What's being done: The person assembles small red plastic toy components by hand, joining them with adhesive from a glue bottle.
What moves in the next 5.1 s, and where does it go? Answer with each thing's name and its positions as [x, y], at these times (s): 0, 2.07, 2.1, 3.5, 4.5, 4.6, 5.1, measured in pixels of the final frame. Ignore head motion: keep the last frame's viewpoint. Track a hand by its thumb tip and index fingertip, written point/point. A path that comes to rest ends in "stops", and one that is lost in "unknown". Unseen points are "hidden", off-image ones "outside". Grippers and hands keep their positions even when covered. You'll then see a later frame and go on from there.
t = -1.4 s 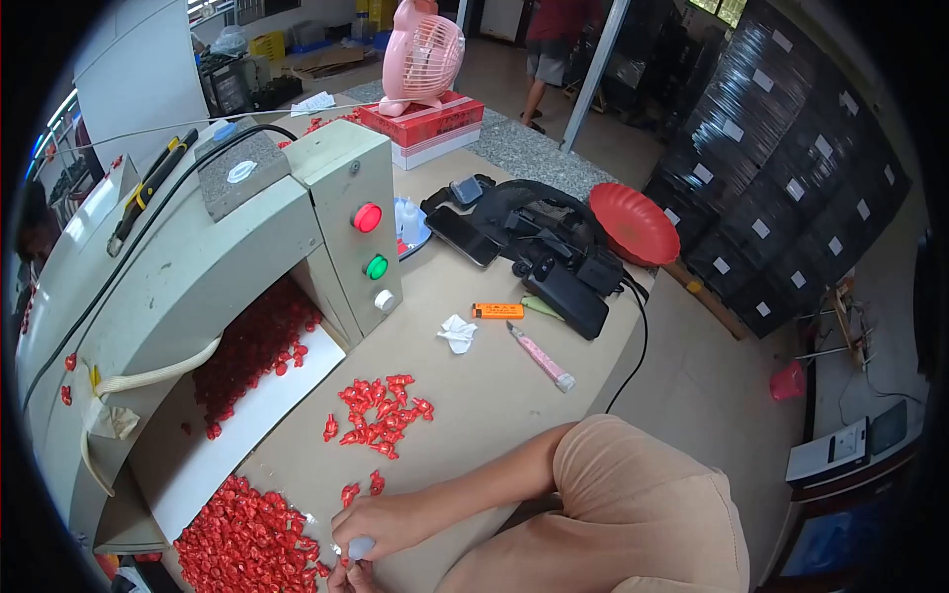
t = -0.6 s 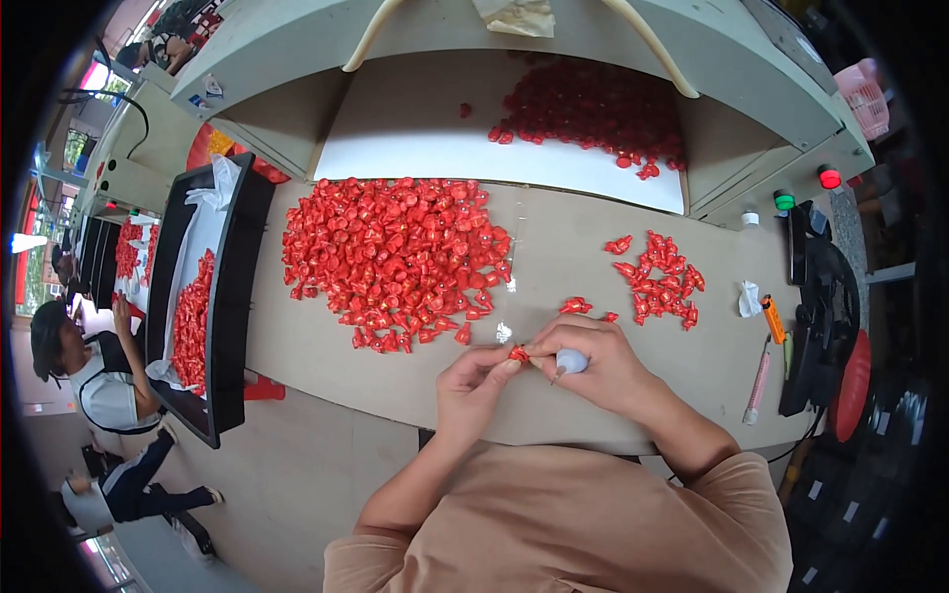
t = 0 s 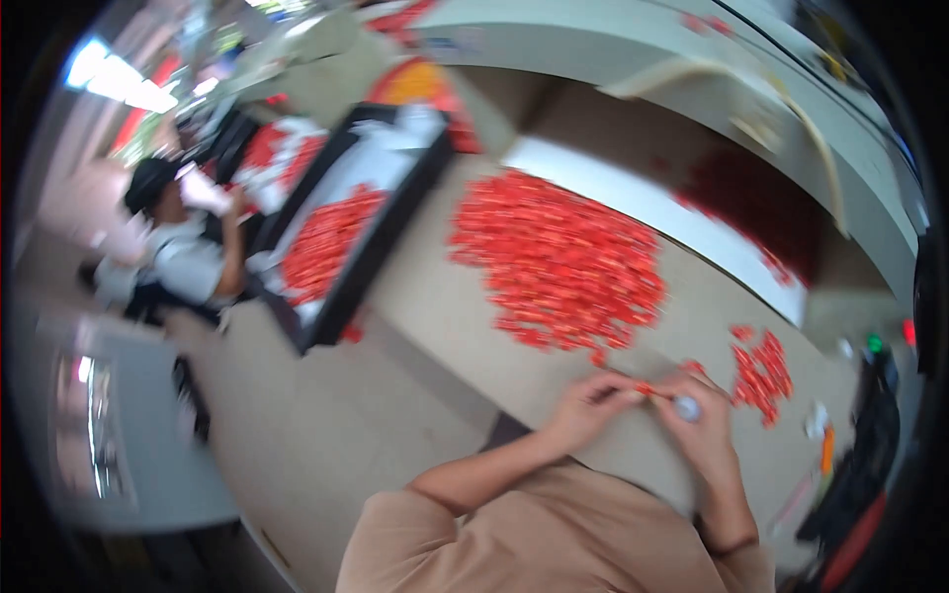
small white glue bottle: [687, 406] [684, 401] [684, 400] [788, 396] [766, 403] [755, 401] [752, 390]
red plastic toy: [644, 388] [642, 394] [641, 394] [674, 389] hidden hidden hidden
left hand: [633, 395]/[638, 388] [629, 381]/[632, 380] [629, 380]/[633, 380] [671, 407]/[679, 369] [656, 301]/[654, 287] [652, 295]/[651, 285] [668, 292]/[666, 287]
right hand: [660, 402]/[660, 392] [652, 407]/[649, 386] [652, 407]/[649, 385] [780, 375]/[768, 357] [746, 389]/[757, 365] [730, 391]/[749, 373] [727, 393]/[743, 376]

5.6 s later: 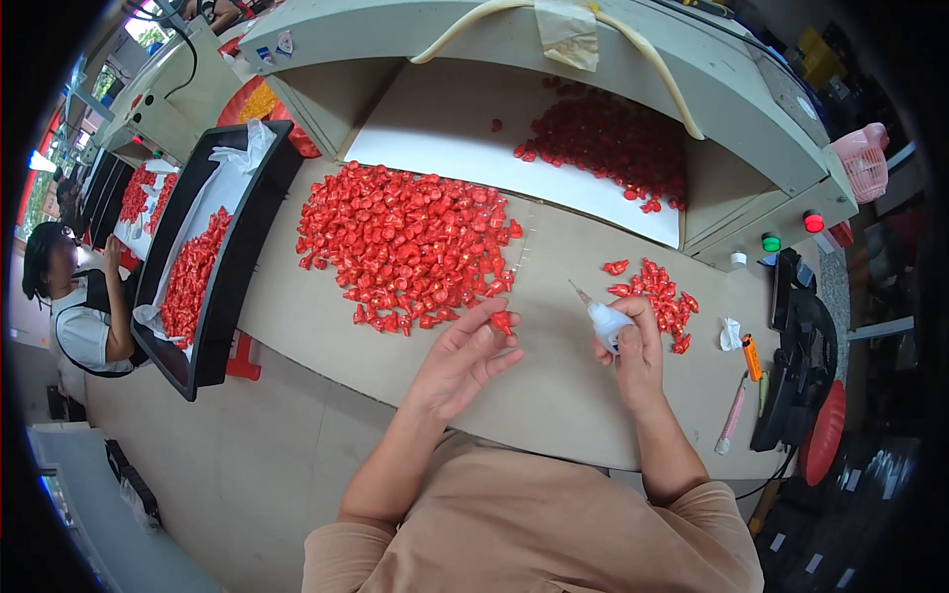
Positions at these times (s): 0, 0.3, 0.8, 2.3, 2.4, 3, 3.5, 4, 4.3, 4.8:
small white glue bottle: [609, 323] [599, 325] [579, 353] [571, 357] [573, 357] [572, 358] [599, 308] [653, 203] [598, 199] [577, 265]
red plastic toy half: [501, 322] [503, 343] [498, 350] [499, 351] [500, 351] [499, 346] [497, 346] [507, 350] [484, 354] [481, 339]
left hand: [485, 326]/[500, 305] [492, 349]/[506, 325] [484, 340]/[510, 340] [484, 341]/[510, 343] [484, 341]/[509, 342] [481, 346]/[496, 334] [483, 349]/[502, 332] [490, 355]/[507, 344] [472, 363]/[488, 352] [470, 347]/[486, 341]
right hand: [628, 327]/[607, 315] [618, 320]/[598, 317] [561, 367]/[581, 340] [546, 374]/[572, 343] [545, 373]/[574, 343] [547, 373]/[576, 345] [590, 321]/[606, 306] [646, 203]/[649, 192] [608, 214]/[610, 193] [560, 272]/[567, 256]

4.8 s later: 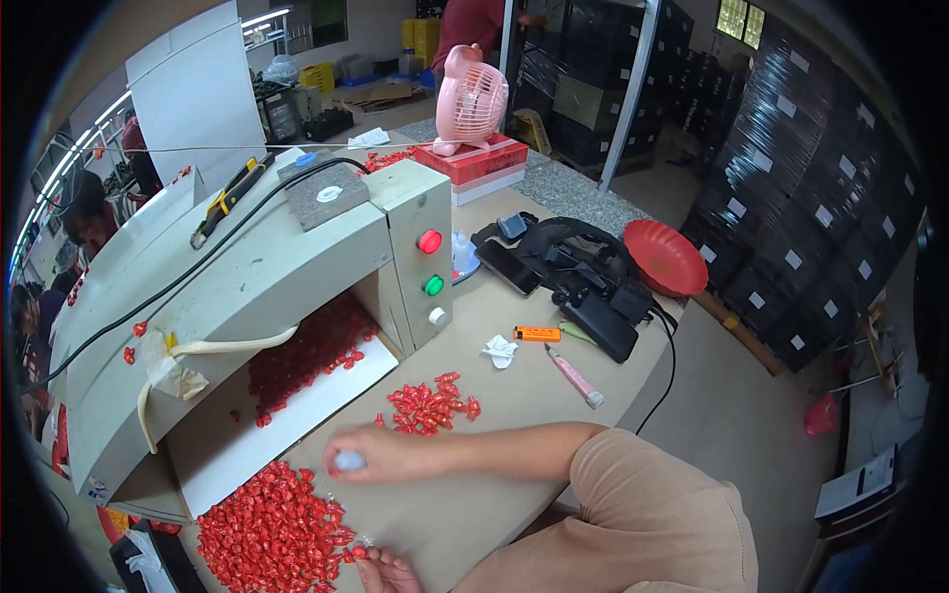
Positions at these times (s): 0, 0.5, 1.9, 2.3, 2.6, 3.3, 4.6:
small white glue bottle: [348, 461] [396, 530] [418, 506] [419, 510] [421, 514] [421, 506] [406, 526]
red plastic toy half: [360, 553] hidden [385, 532] [388, 531] [390, 536] [390, 532] [384, 545]
red plastic toy half: hidden hidden [384, 525] [385, 529] [394, 532] [394, 528] [390, 544]
left hand: [361, 564]/[364, 551] [351, 553]/[362, 537] [381, 544]/[379, 529] [386, 541]/[383, 527] [391, 542]/[386, 530] [392, 541]/[387, 529] [384, 555]/[383, 547]
right hand: [345, 476]/[337, 464] [387, 542]/[374, 536] [399, 523]/[385, 518] [400, 524]/[385, 521] [402, 528]/[388, 525] [407, 524]/[393, 521] [407, 540]/[395, 533]

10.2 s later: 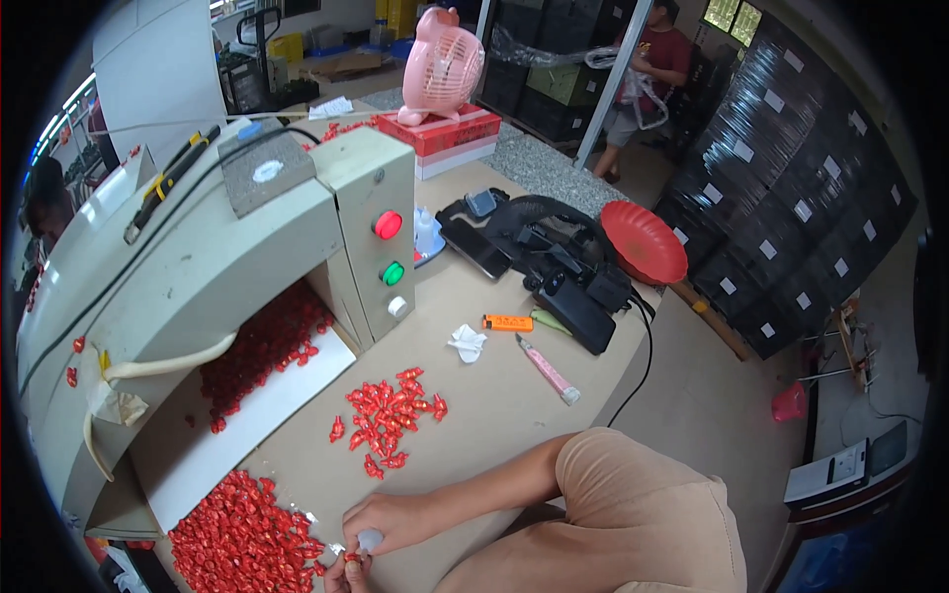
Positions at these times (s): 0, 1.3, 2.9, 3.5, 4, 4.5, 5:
small white glue bottle: [369, 540] [350, 535] stops

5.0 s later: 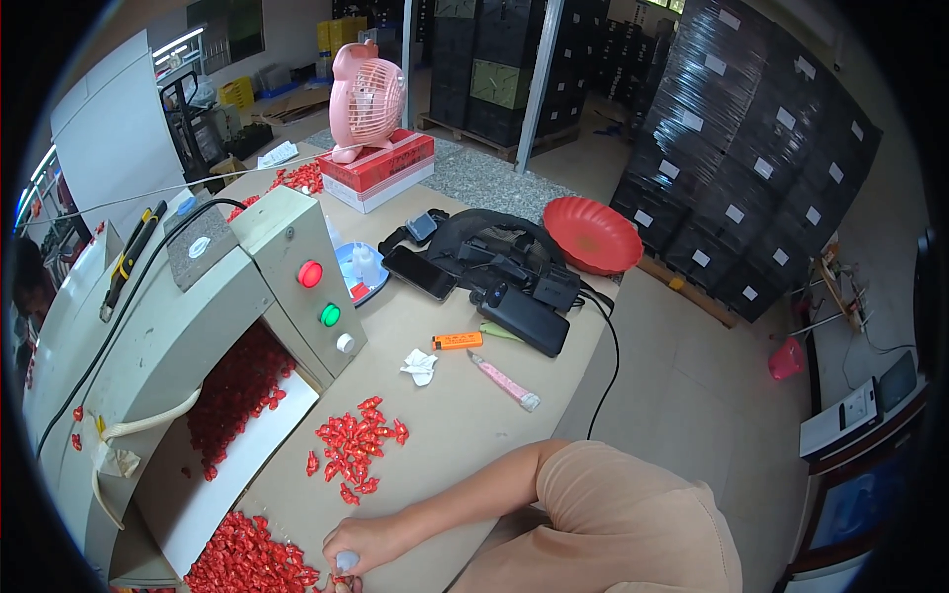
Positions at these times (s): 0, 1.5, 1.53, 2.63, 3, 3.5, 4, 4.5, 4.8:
small white glue bottle: [347, 560] [347, 559] [347, 559] [347, 560] [348, 561] [349, 563] [351, 561] [361, 550] [358, 541]

